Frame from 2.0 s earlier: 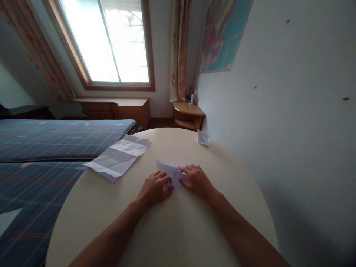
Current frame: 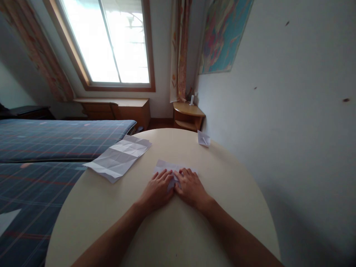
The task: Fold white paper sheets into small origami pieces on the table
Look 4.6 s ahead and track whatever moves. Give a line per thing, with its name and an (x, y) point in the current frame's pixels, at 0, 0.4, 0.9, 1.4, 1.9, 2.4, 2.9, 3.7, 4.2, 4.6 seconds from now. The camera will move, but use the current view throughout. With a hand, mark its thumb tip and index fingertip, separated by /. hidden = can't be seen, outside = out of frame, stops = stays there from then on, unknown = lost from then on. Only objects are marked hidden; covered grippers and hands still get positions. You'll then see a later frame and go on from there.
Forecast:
white origami paper sheet: (175, 173) (174, 173) (175, 173) (177, 174) (176, 174) (176, 171) (181, 168) (175, 182) (178, 194) (181, 190)
left hand: (171, 189)/(176, 176) (171, 189)/(175, 175) (172, 189)/(177, 175) (177, 190)/(176, 174) (176, 188)/(177, 177) (167, 180)/(169, 176) (165, 173)/(163, 168) (165, 182)/(165, 176) (167, 182)/(175, 175) (169, 186)/(175, 178)
right hand: (176, 183)/(174, 172) (176, 184)/(173, 176) (177, 188)/(174, 182) (188, 187)/(187, 188) (186, 190)/(182, 180) (189, 174)/(185, 175) (195, 166)/(193, 163) (182, 177)/(180, 169) (179, 196)/(168, 188) (186, 178)/(181, 174)

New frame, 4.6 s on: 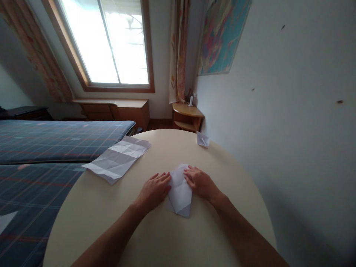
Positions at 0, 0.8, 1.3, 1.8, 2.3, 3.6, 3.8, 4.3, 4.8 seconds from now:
white origami paper sheet: (180, 191) (173, 177) (172, 173) (173, 173) (172, 172) (172, 172) (171, 172) (168, 171) (168, 170)
left hand: (168, 187)/(174, 179) (169, 186)/(168, 176) (171, 186)/(174, 180) (171, 186)/(174, 182) (171, 183)/(172, 184) (173, 190)/(180, 184) (176, 193)/(182, 184) (177, 192)/(179, 179) (176, 190)/(178, 177)
right hand: (185, 179)/(180, 175) (181, 181)/(178, 172) (181, 187)/(178, 174) (184, 184)/(181, 180) (183, 185)/(181, 180) (182, 181)/(182, 179) (182, 180)/(182, 179) (183, 182)/(179, 180) (178, 189)/(176, 177)

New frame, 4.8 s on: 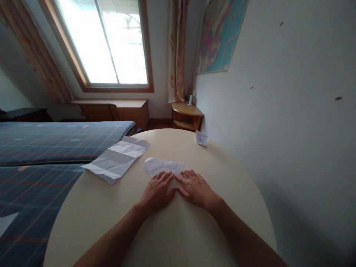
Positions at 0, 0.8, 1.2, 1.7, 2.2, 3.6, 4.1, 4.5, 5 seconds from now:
white origami paper sheet: (167, 169) (166, 169) (168, 170) (168, 173) (172, 173) stops
left hand: (175, 189)/(177, 176) (174, 189)/(177, 176) (174, 192)/(180, 178) (151, 170)/(148, 161) (150, 172)/(150, 163) (156, 174)/(159, 171) (158, 172)/(157, 173) (157, 173)/(156, 172) (160, 177)/(161, 179)
right hand: (178, 187)/(175, 176) (181, 183)/(183, 171) (180, 181)/(181, 175) (182, 178)/(183, 173) (188, 174)/(188, 168) (191, 172)/(190, 166) (191, 173)/(190, 166) (189, 175)/(189, 167) (189, 176)/(189, 167)

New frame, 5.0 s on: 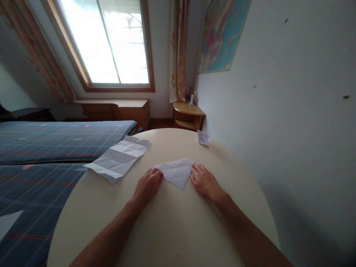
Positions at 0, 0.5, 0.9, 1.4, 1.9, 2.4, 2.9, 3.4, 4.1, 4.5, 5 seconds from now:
left hand: (162, 176)/(163, 178) (168, 185)/(164, 174) (166, 180)/(163, 173) (167, 185)/(165, 179) (166, 182)/(162, 176) (169, 180)/(162, 171) (168, 179)/(163, 170) (175, 184)/(163, 168) (179, 186)/(165, 168) (180, 186)/(166, 168) (173, 181)/(165, 169)
right hand: (191, 176)/(191, 167) (191, 176)/(190, 167) (189, 180)/(189, 169) (189, 183)/(189, 170) (189, 178)/(190, 168) (190, 173)/(188, 173) (192, 176)/(188, 174) (190, 191)/(183, 189) (185, 191)/(182, 190) (188, 181)/(185, 180) (184, 180)/(187, 170)

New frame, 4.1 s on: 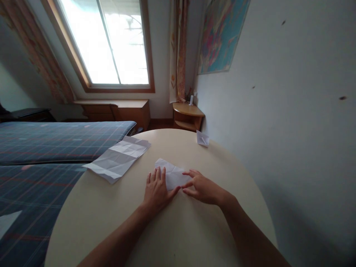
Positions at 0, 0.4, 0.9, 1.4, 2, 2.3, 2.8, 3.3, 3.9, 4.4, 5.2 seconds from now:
white origami paper sheet: (173, 175) (173, 175) (173, 174) (173, 175) (171, 178) (171, 180) (172, 181) (175, 182) (175, 182) (173, 181) (172, 178)
left hand: (178, 186)/(164, 168) (179, 186)/(165, 169) (171, 181)/(164, 169) (172, 183)/(165, 171) (163, 174)/(160, 163) (163, 174)/(160, 159) (164, 177)/(165, 171) (173, 191)/(178, 181) (172, 191)/(176, 182) (172, 192)/(176, 183) (171, 189)/(176, 185)
right hand: (184, 191)/(181, 190) (186, 181)/(184, 181) (183, 180)/(186, 170) (182, 182)/(186, 171) (183, 181)/(178, 176) (182, 182)/(175, 179) (182, 193)/(177, 184) (182, 194)/(177, 184) (180, 189)/(178, 186) stops

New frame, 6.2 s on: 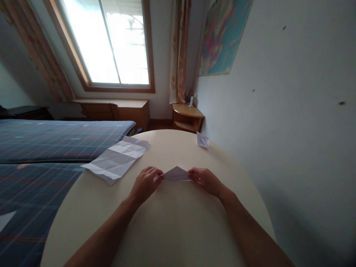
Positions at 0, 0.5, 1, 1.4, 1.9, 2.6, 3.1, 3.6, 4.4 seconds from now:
white origami paper sheet: (176, 174) (176, 170) (175, 171) (175, 172) (175, 172) (175, 170) (175, 170) (174, 170) (178, 167)
left hand: (162, 176)/(162, 175) (160, 175)/(161, 171) (160, 175)/(161, 173) (160, 178)/(163, 177) (161, 181)/(163, 182) (158, 180)/(164, 177) (155, 177)/(160, 172) (161, 177)/(163, 174) (169, 174)/(168, 171)
right hand: (191, 176)/(187, 175) (192, 173)/(188, 168) (191, 173)/(189, 171) (191, 174)/(188, 173) (188, 179)/(188, 176) (191, 176)/(187, 176) (191, 170)/(187, 169) (185, 171)/(179, 169) (173, 183)/(170, 184)

